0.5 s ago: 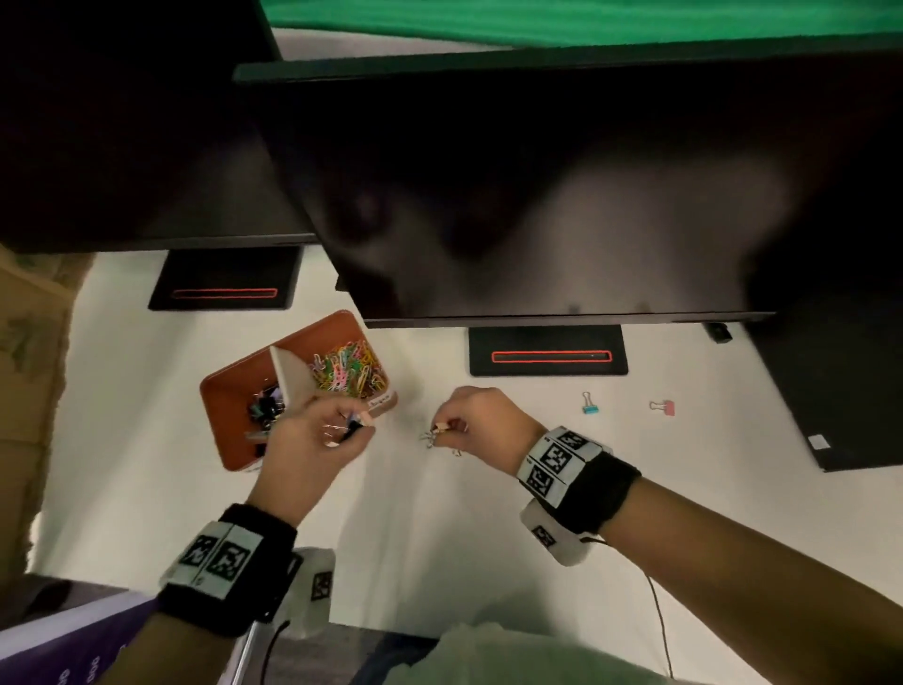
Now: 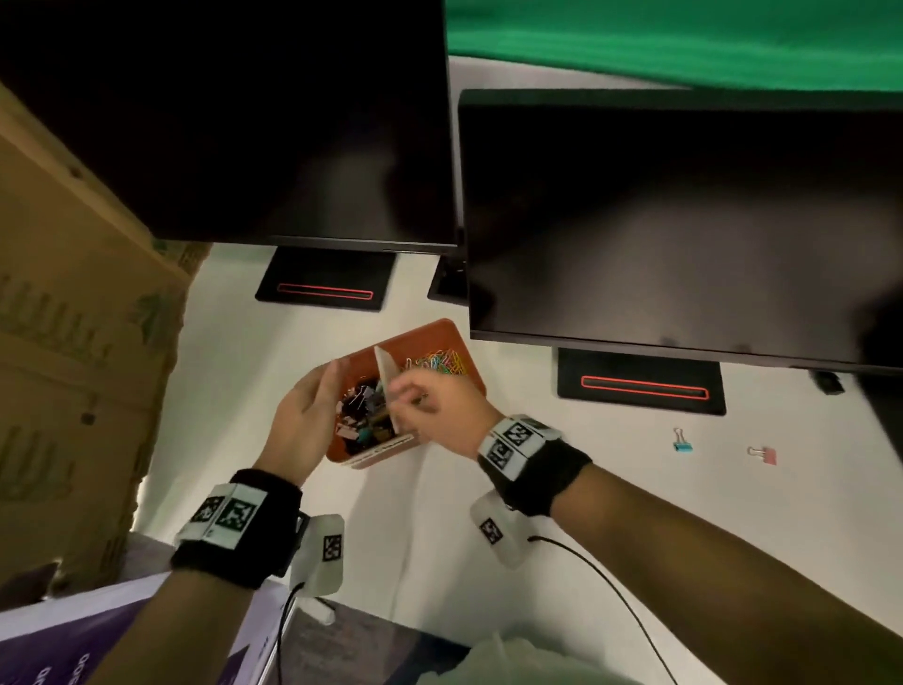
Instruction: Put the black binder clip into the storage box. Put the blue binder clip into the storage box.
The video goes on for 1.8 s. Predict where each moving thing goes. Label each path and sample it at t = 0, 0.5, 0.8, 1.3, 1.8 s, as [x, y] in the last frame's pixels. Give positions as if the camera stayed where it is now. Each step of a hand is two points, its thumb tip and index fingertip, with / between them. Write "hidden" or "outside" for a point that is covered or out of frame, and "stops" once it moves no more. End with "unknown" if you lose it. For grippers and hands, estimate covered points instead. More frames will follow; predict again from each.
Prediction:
blue binder clip: [681, 443] [681, 443] [686, 458] [659, 451] [389, 402]
left hand: [335, 360]/[362, 367] [656, 443]/[675, 417] [692, 454]/[705, 447] [668, 451]/[672, 448] [399, 410]/[388, 404]
right hand: [393, 407]/[389, 393] [729, 456]/[726, 423] [765, 481]/[745, 464] [746, 480]/[732, 476] [476, 400]/[461, 382]

